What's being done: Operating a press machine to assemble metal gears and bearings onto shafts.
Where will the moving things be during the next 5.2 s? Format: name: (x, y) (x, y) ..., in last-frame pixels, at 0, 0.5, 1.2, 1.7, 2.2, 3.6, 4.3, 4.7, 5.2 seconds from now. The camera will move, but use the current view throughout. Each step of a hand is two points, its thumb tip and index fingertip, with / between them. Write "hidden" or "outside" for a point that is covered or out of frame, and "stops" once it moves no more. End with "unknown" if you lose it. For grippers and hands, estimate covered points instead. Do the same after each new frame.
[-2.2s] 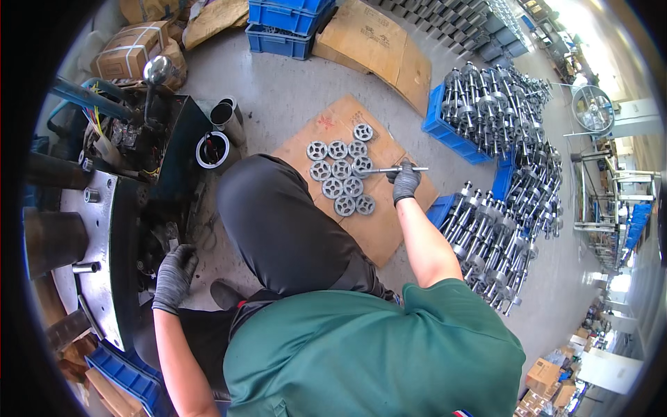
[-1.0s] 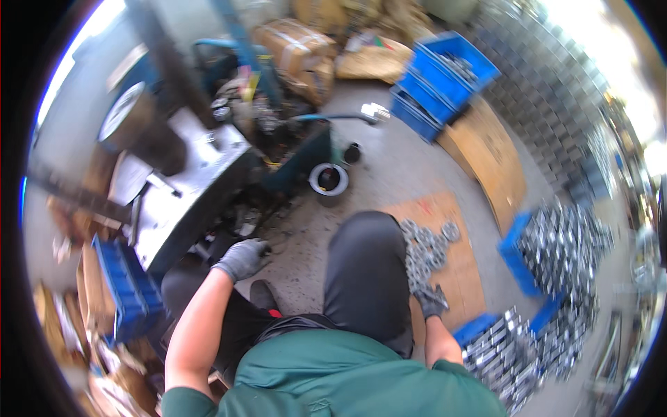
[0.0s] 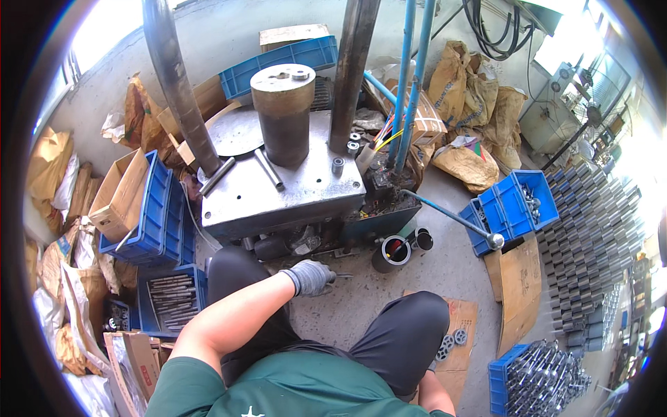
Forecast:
steel shaft: hidden hidden hidden hidden (439, 248) (310, 227) (296, 212) (283, 177) (265, 45)
round metal gear: hidden hidden hidden hidden hidden (351, 269) (325, 243) (297, 201) (274, 68)
steel sleeve tube: (268, 169) (268, 169) (268, 169) (268, 169) (268, 169) (275, 170) (270, 168) (264, 107) outside
blue lever with ball knob: (450, 215) (450, 215) (450, 215) (450, 215) (450, 215) (438, 209) (440, 209) (445, 211) (448, 213)
left hand: (330, 290)/(329, 281) (331, 292)/(331, 283) (338, 294)/(338, 284) (343, 295)/(343, 285) (357, 284)/(365, 268) (330, 240)/(333, 251) (313, 218)/(318, 225) (298, 182)/(296, 186) (278, 53)/(275, 54)

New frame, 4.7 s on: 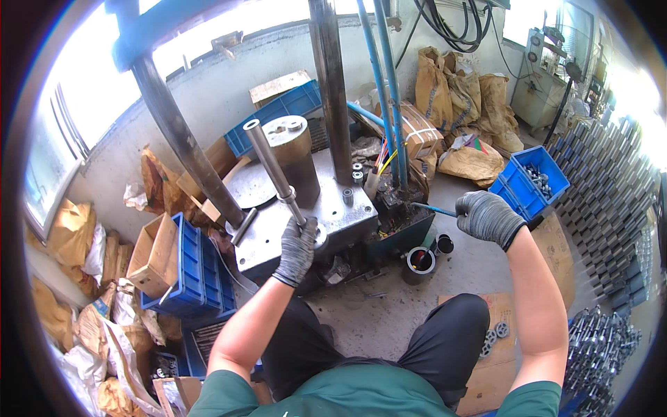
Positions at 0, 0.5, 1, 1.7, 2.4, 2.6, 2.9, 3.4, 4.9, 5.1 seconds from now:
steel shaft: (298, 216) (254, 104) (269, 99) (273, 93) (272, 92) (273, 92) (273, 91) (273, 93) (276, 99) (277, 98)
round metal gear: (316, 236) (266, 125) (279, 118) (285, 121) stops
steel sleeve tube: (268, 158) (238, 58) (253, 51) (265, 52) (268, 53) (268, 54) (269, 55) (269, 57) (277, 67) (278, 68)
blue lever with ball knob: (444, 212) (447, 212) (439, 210) (444, 235) (443, 231) (443, 230) (442, 230) (443, 231) (440, 224) (448, 232)
left hand: (312, 218)/(311, 222) (268, 109)/(265, 111) (284, 109)/(282, 107) (280, 100)/(281, 101) (280, 98)/(282, 101) (280, 98)/(282, 101) (281, 98)/(282, 102) (280, 99)/(283, 102) (277, 96)/(283, 99) (276, 95)/(283, 98)
right hand: (462, 218)/(461, 215) (458, 225)/(461, 219) (459, 231)/(459, 225) (461, 277)/(463, 274) (459, 267)/(466, 265) (459, 267)/(467, 266) (459, 267)/(466, 265) (461, 265)/(465, 263) (467, 257)/(457, 249) (466, 273)/(461, 269)

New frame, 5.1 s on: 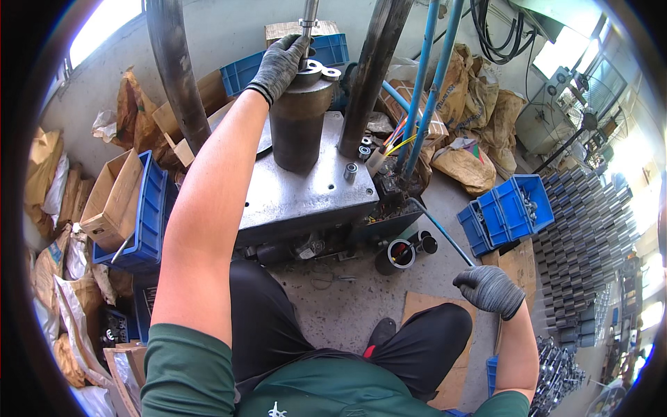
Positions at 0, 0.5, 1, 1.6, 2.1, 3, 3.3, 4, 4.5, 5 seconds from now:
steel shaft: (306, 40) (303, 46) (303, 48) (304, 49) (301, 48) (302, 53) (302, 48) (305, 47) hidden hidden
blue lever with ball knob: (450, 240) (446, 228) (448, 231) (449, 231) (449, 228) (463, 177) (464, 175) (467, 228) stops
left hand: (309, 35)/(313, 42) (305, 37)/(310, 47) (305, 37)/(310, 48) (306, 37)/(311, 48) (304, 36)/(309, 47) (294, 31)/(295, 36) (311, 30)/(310, 35) (315, 33)/(312, 42) (318, 37)/(317, 45) (320, 40)/(319, 44)
right hand: (463, 287)/(458, 281) (471, 272)/(461, 252) (471, 275)/(461, 264) (472, 270)/(463, 259) (476, 256)/(471, 245) (496, 124)/(504, 127) (497, 119)/(503, 123) (507, 159)/(513, 149) (420, 226)/(414, 208) (353, 177)/(357, 169)

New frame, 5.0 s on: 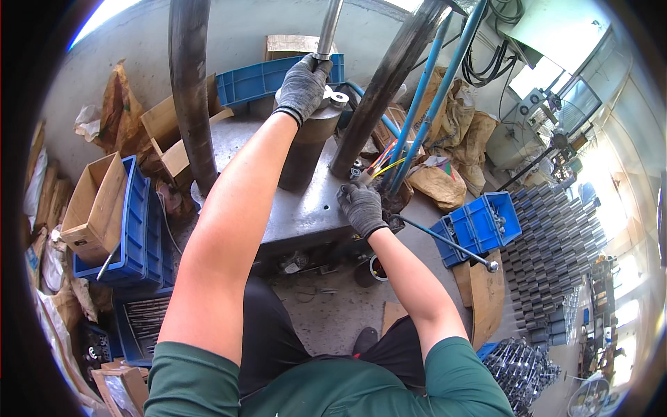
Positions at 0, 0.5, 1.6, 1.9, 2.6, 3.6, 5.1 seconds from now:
steel shaft: hidden hidden hidden hidden (313, 71) (291, 70) (290, 77)
round metal gear: (323, 93) (322, 95) (325, 95) (328, 94) (318, 91) (303, 80) (310, 83)
steel sleeve tube: (329, 27) (335, 30) (338, 29) (342, 27) (334, 21) (232, 35) (218, 58)
small steel bushing: (343, 192) (342, 193) (345, 192) (355, 179) hidden (318, 86) (325, 95)
left hand: (330, 63)/(326, 66) (328, 65)/(322, 67) (332, 65)/(327, 66) (335, 64)/(330, 65) (326, 66)/(322, 66) (285, 54)/(286, 54) (280, 62)/(277, 51)
right hand: (343, 197)/(346, 189) (345, 191)/(347, 190) (345, 196)/(352, 193) (349, 187)/(355, 182) (329, 98)/(333, 91) (314, 91)/(323, 85) (314, 99)/(330, 89)

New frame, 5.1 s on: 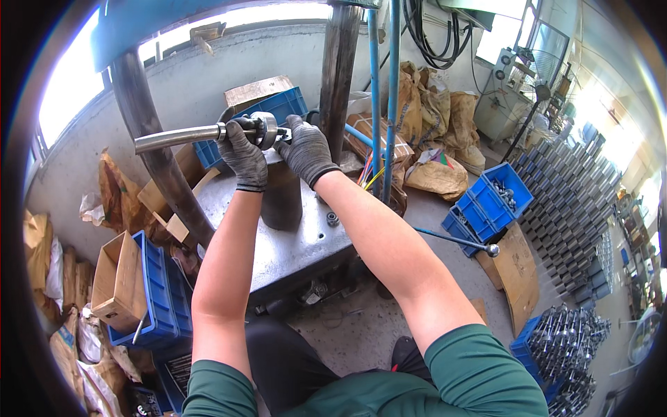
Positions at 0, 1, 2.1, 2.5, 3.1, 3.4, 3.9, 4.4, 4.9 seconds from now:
steel shaft: (246, 131) (268, 107) (275, 124) stops
round metal gear: (265, 130) (281, 109) (279, 108) (283, 106) (285, 106) (284, 107) (284, 106) stops
steel sleeve tube: (179, 137) (231, 48) (250, 36) (273, 30) (270, 31) (265, 32) (268, 31) (270, 37) (272, 43)
blue lever with ball knob: (446, 238) (437, 234) (427, 194) (434, 205) (432, 234) (431, 241) (433, 243) stops
left hand: (230, 123)/(229, 111) (266, 80)/(262, 89) (274, 71)/(271, 81) (283, 68)/(279, 77) (284, 69)/(279, 78) (281, 69)/(277, 78) (282, 70)/(277, 78) stops
right hand: (277, 142)/(289, 127) (459, 241)/(465, 235) (447, 139)/(447, 139) (452, 162)/(456, 162) (458, 257)/(447, 247) (462, 272)/(451, 263) (462, 274)/(454, 268) (466, 289)/(461, 285) (464, 277)/(459, 274)

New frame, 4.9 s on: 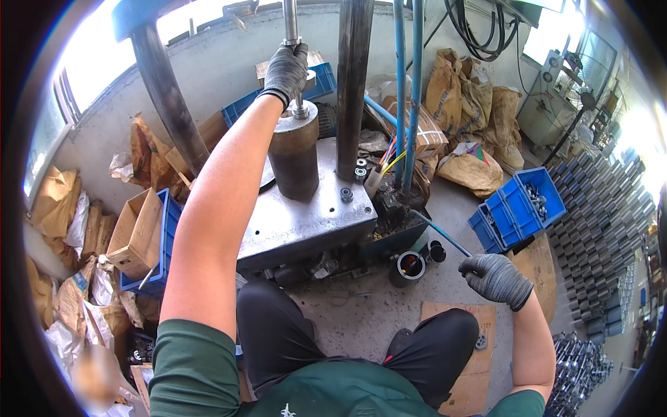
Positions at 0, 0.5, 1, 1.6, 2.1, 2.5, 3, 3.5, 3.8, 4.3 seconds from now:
blue lever with ball knob: (447, 238) (454, 209) (453, 207) (447, 243) (446, 238) (445, 238) (446, 240) (445, 238) (450, 212) (446, 182)
right hand: (468, 278)/(464, 273) (490, 173)/(489, 166) (490, 171)/(494, 148) (467, 291)/(461, 286) (467, 283)/(459, 276) (468, 282)/(461, 273) (466, 285)/(462, 280) (470, 273)/(463, 266) (486, 190)/(483, 182) (467, 123)/(469, 122)

